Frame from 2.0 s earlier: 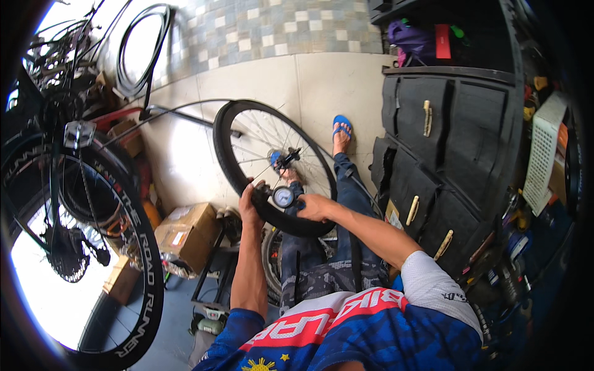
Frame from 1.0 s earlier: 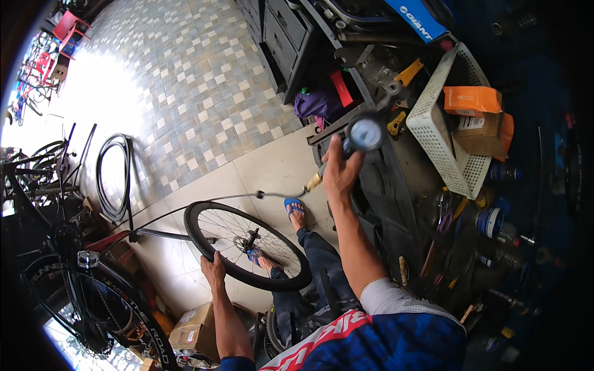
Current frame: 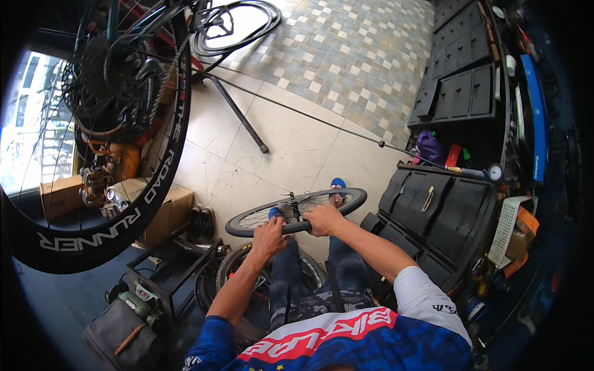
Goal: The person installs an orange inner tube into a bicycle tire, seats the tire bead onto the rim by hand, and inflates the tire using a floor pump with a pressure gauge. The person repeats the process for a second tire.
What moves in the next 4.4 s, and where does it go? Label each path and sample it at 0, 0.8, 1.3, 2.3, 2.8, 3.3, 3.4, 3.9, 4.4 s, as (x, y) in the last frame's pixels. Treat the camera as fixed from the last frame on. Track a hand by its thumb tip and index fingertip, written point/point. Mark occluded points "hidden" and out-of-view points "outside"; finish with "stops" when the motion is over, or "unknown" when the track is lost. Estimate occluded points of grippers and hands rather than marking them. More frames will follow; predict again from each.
black bicycle wheel with tire: (295, 210) (287, 208) (284, 199) (295, 205) (296, 221) (290, 212) (283, 196) (280, 188) (293, 206)
left hand: (282, 237)/(279, 224) (277, 231)/(278, 222) (272, 214)/(270, 206) (311, 238)/(302, 221) (311, 263)/(308, 250) (298, 236)/(298, 233) (286, 215)/(284, 214) (271, 208)/(272, 195) (275, 246)/(268, 231)
right hand: (311, 229)/(306, 217) (305, 221)/(298, 215) (300, 206)/(292, 196) (332, 224)/(324, 214) (322, 256)/(319, 249) (315, 232)/(310, 227) (306, 208)/(300, 203) (290, 197)/(280, 188) (325, 223)/(323, 211)

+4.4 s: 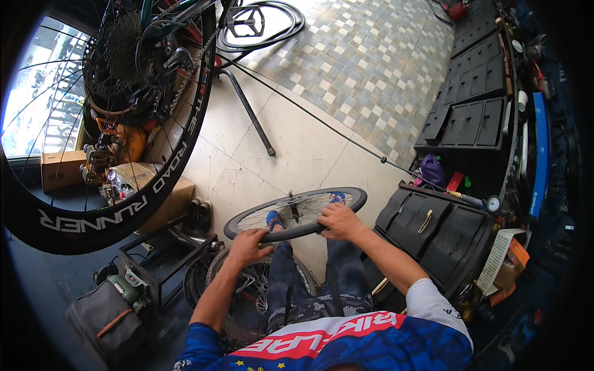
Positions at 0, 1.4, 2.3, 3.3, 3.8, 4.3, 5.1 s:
black bicycle wheel with tire: (295, 212) (289, 197) (293, 217) (297, 230) (289, 192) (282, 211) (309, 227)
left hand: (272, 249)/(267, 233) (279, 214)/(280, 199) (290, 248)/(288, 233) (304, 277)/(298, 264) (287, 199)/(284, 189) (267, 231)/(265, 221) (305, 272)/(306, 261)
right hand: (324, 232)/(324, 221) (310, 205)/(302, 196) (300, 245)/(294, 234) (319, 273)/(319, 260) (311, 194)/(305, 182) (335, 210)/(328, 195) (319, 268)/(317, 259)

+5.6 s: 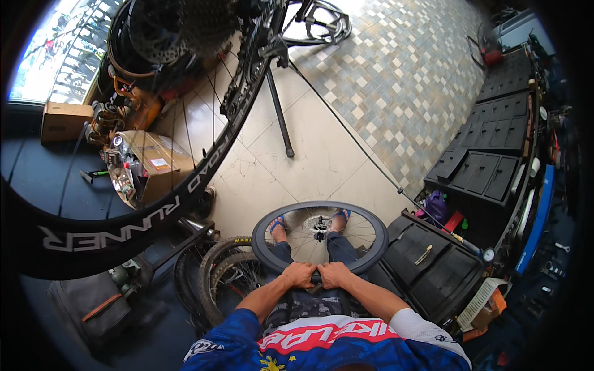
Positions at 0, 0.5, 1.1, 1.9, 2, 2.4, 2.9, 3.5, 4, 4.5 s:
black bicycle wheel with tire: (319, 238) (324, 203) (308, 230) (314, 244) (314, 243) (319, 213) (306, 225) (312, 244) (310, 247) (313, 236)
left hand: (315, 284)/(314, 269) (318, 209)/(319, 200) (292, 265)/(293, 250) (306, 290)/(305, 278) (306, 289)/(305, 277) (307, 229)/(308, 221) (276, 252)/(282, 241) (303, 285)/(304, 272) (307, 294)/(305, 280) (306, 264)/(306, 260)
right hand: (322, 277)/(323, 269) (334, 205)/(329, 194) (328, 255)/(324, 248) (316, 288)/(317, 280) (315, 287)/(317, 279) (321, 222)/(321, 220) (340, 245)/(333, 233) (314, 278)/(315, 272) (315, 290)/(317, 281) (319, 259)/(318, 256)

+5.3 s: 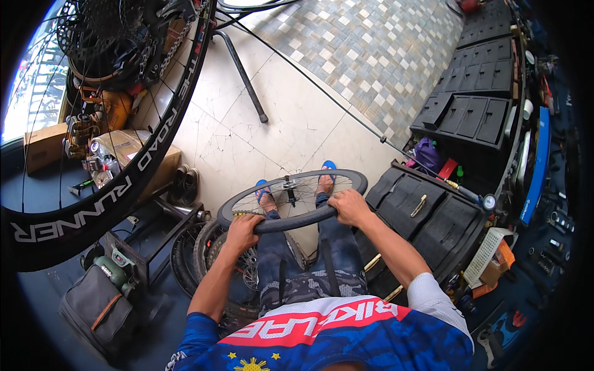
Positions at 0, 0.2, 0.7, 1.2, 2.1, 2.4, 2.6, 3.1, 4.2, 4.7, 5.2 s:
black bicycle wheel with tire: (291, 198) (306, 195) (302, 209) (299, 197) (282, 196) (295, 200) (297, 207) (298, 206) (293, 203) (297, 214) (294, 200)
left hand: (261, 234)/(262, 218) (286, 238)/(285, 218) (302, 255)/(300, 246) (299, 226)/(296, 222) (254, 231)/(254, 217) (288, 240)/(285, 225) (292, 253)/(292, 238) (305, 252)/(300, 239) (289, 247)/(287, 230) (301, 264)/(300, 252) (293, 239)/(293, 229)
right hand: (338, 213)/(332, 205) (317, 224)/(316, 217) (308, 254)/(310, 244) (306, 226)/(308, 221) (335, 206)/(328, 198) (306, 228)/(305, 220) (314, 245)/(312, 236) (323, 243)/(321, 233) (310, 239)/(305, 231) (318, 261)/(314, 248) (316, 231)/(312, 223)

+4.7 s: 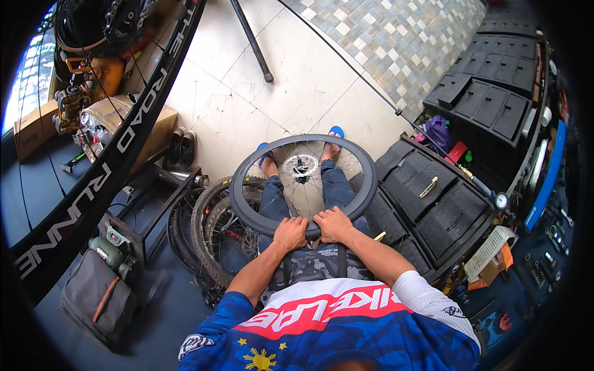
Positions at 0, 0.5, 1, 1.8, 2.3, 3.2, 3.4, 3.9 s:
black bicycle wheel with tire: (303, 184) (301, 170) (296, 155) (298, 172) (301, 179) (340, 158) (323, 151) (335, 136)
left hand: (305, 238)/(304, 225) (298, 212)/(299, 201) (282, 183)/(287, 170) (295, 219)/(295, 205) (306, 233)/(303, 220) (287, 185)/(285, 174) (311, 152)/(309, 138) (306, 145)/(306, 126)
right hand: (323, 236)/(319, 222) (323, 205)/(319, 197) (305, 182)/(297, 160) (307, 212)/(308, 205) (315, 227)/(314, 217) (395, 202)/(412, 190) (421, 222)/(431, 217) (425, 308)/(427, 306)

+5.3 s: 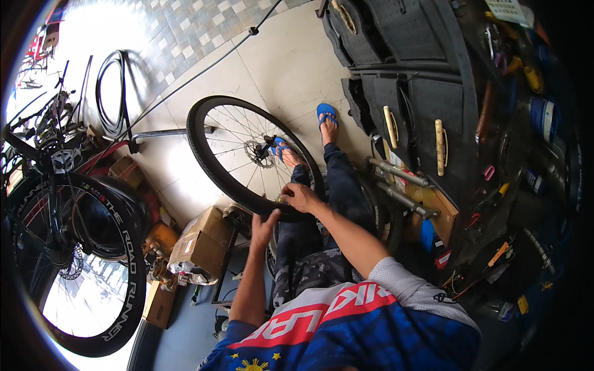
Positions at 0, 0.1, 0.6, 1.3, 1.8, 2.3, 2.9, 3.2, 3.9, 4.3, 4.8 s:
black bicycle wheel with tire: (255, 157) (253, 159) (255, 159) (254, 159) (253, 159) (252, 160) (252, 166) (251, 160) (226, 129) (220, 135) (215, 148)
tire inflator with pressure gauge and hose: hidden hidden hidden hidden hidden hidden hidden hidden outside hidden (228, 160)
left hand: (278, 210)/(263, 197) (284, 212)/(267, 197) (288, 215)/(272, 196) (290, 219)/(278, 202) (290, 219)/(282, 205) (290, 217)/(287, 213) (288, 222)/(285, 219) (277, 211)/(271, 206) (194, 152)/(203, 153) (198, 165)/(208, 166) (195, 189)/(209, 174)
right hand: (281, 196)/(283, 193) (280, 197)/(282, 195) (278, 195)/(279, 193) (280, 201)/(281, 198) (282, 204)/(282, 200) (287, 210)/(283, 206) (287, 217)/(283, 210) (290, 193)/(288, 183) outside outside (265, 166)/(254, 156)

